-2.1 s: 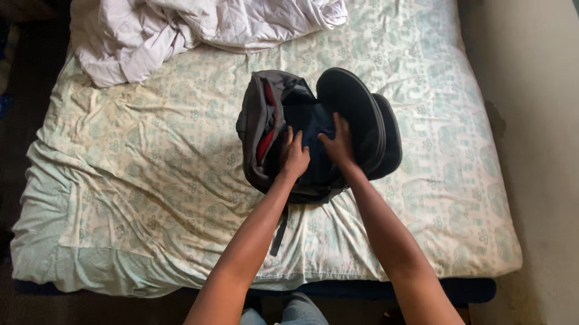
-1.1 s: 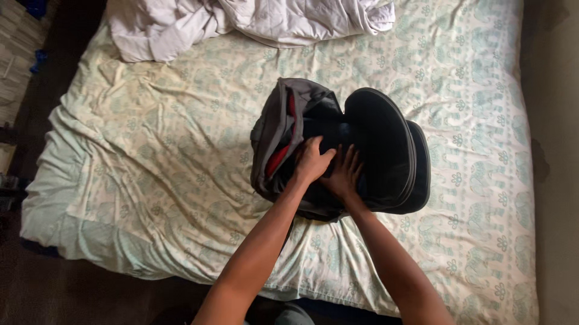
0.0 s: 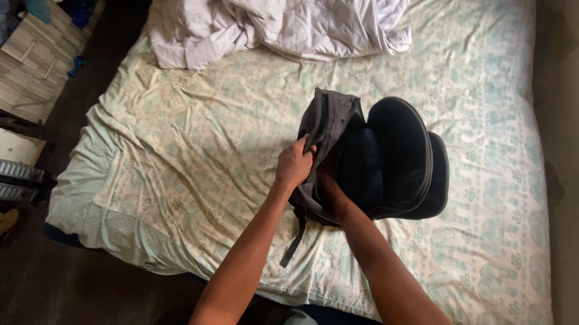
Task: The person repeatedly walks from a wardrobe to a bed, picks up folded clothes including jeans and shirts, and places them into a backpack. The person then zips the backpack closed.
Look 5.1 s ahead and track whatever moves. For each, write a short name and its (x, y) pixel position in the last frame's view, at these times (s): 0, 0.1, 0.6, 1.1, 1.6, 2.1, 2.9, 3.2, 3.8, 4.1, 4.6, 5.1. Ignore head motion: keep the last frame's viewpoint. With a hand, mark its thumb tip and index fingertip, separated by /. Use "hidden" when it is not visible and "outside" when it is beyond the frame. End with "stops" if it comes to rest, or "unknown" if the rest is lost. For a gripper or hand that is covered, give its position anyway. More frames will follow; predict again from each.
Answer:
left hand: (314, 148)/(307, 137) (315, 149)/(306, 135) (253, 188)/(255, 174) (81, 290)/(109, 265) outside outside outside outside outside outside outside outside
right hand: (308, 160)/(312, 152) (310, 157)/(312, 151) (354, 174)/(353, 158) (176, 251)/(190, 224) (46, 284)/(63, 271) outside outside outside outside/(6, 3) outside outside outside

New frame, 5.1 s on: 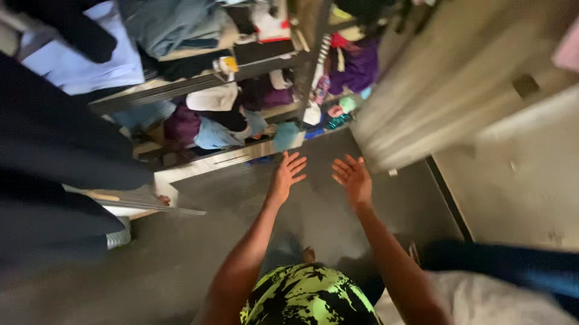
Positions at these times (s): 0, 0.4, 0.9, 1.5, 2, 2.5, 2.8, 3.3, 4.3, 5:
folded white shirt: (213, 97) (213, 97) (213, 97) (213, 97) (177, 73) (192, 103) (214, 137) (229, 144) (256, 170) (147, 218)
left hand: (285, 153)/(298, 151) (253, 125)/(266, 121) (223, 127)/(229, 121) (193, 124)/(198, 120) (183, 126)/(190, 121) (189, 127)/(191, 121) (211, 129)/(211, 128) (198, 137)/(202, 129) (266, 159)/(254, 161) (147, 234)/(131, 234)
right hand: (362, 159)/(346, 155) (318, 100)/(303, 105) (256, 89)/(251, 98) (203, 96)/(191, 89) (180, 74)/(171, 66) (185, 88)/(178, 84) (207, 126)/(197, 120) (215, 109)/(217, 120) (260, 142)/(254, 149) (125, 204)/(125, 211)

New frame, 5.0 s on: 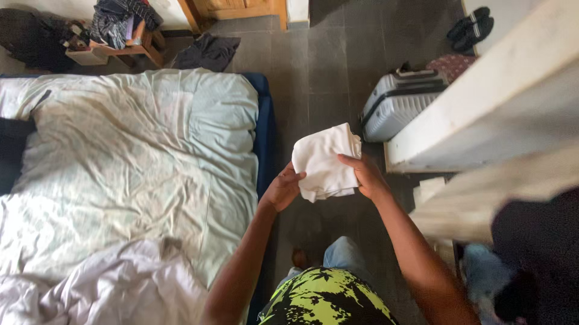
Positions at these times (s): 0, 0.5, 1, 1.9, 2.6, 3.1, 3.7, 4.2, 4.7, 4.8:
black and grey backpack: (11, 152) (11, 152) (11, 152) (11, 152) (11, 152) (11, 152) outside outside outside outside
folded white shirt: (327, 162) (331, 43) outside outside outside outside outside outside outside outside
left hand: (304, 175)/(310, 158) (315, 43)/(315, 38) outside outside outside outside outside outside outside outside
right hand: (342, 157)/(335, 154) (343, 40)/(336, 45) outside outside outside outside outside outside outside outside

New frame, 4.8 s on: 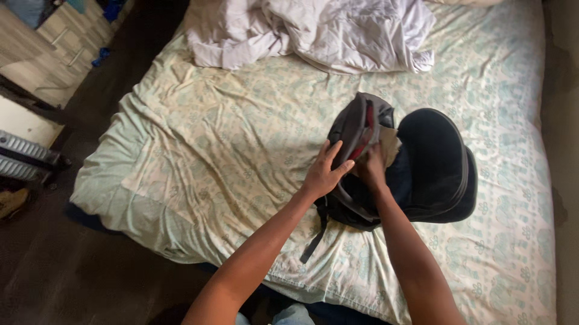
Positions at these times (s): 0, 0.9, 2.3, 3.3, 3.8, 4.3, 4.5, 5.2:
black and grey backpack: (396, 167) (343, 199) hidden hidden hidden hidden hidden hidden
folded white shirt: (387, 144) (337, 184) hidden hidden hidden hidden hidden hidden
left hand: (351, 163)/(340, 141) (116, 235)/(137, 220) outside outside outside outside outside outside
right hand: (360, 156)/(363, 139) (197, 211)/(198, 202) outside (11, 13)/(19, 21) outside outside outside outside

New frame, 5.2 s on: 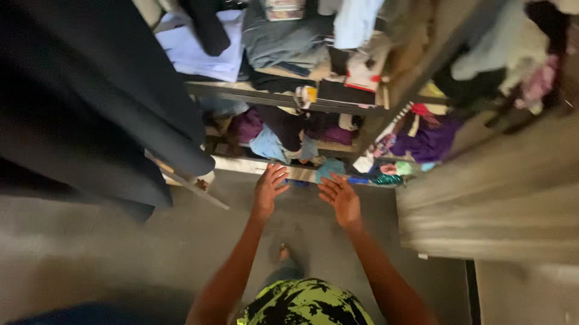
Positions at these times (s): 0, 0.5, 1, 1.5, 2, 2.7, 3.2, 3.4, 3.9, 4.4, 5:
folded blue jeans: (222, 107) (222, 107) (222, 107) (222, 107) (222, 107) (222, 107) (230, 55) (241, 79) (269, 118) (316, 181) (344, 226)
left hand: (269, 166)/(280, 164) (272, 156)/(278, 152) (280, 143)/(283, 143) (263, 129)/(267, 131) (254, 97)/(257, 98) (244, 101)/(248, 100) (240, 102)/(243, 101) (241, 102)/(233, 111) (262, 136)/(260, 134) (293, 191)/(303, 181) (311, 257)/(318, 234)
right hand: (347, 179)/(330, 174) (339, 135)/(326, 138) (327, 115)/(315, 122) (296, 113)/(294, 109) (263, 76)/(260, 61) (234, 56)/(227, 47) (241, 56)/(239, 46) (259, 71)/(256, 69) (297, 112)/(291, 110) (318, 153)/(313, 153) (341, 192)/(336, 200)

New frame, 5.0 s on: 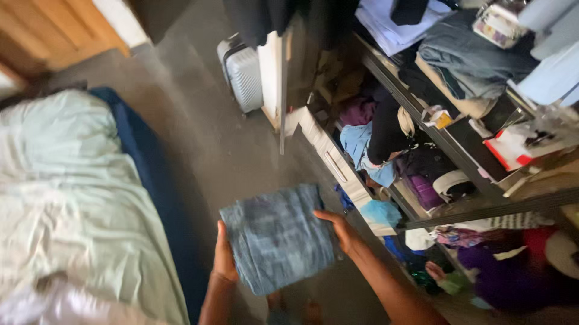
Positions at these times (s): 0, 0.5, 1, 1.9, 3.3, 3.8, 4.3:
folded blue jeans: (278, 237) (245, 190) (176, 134) outside outside outside outside
left hand: (219, 223)/(253, 218) (200, 216)/(201, 208) (122, 114)/(152, 105) outside outside outside outside
right hand: (318, 213)/(309, 217) (241, 193)/(245, 181) (110, 93)/(104, 79) outside outside outside outside

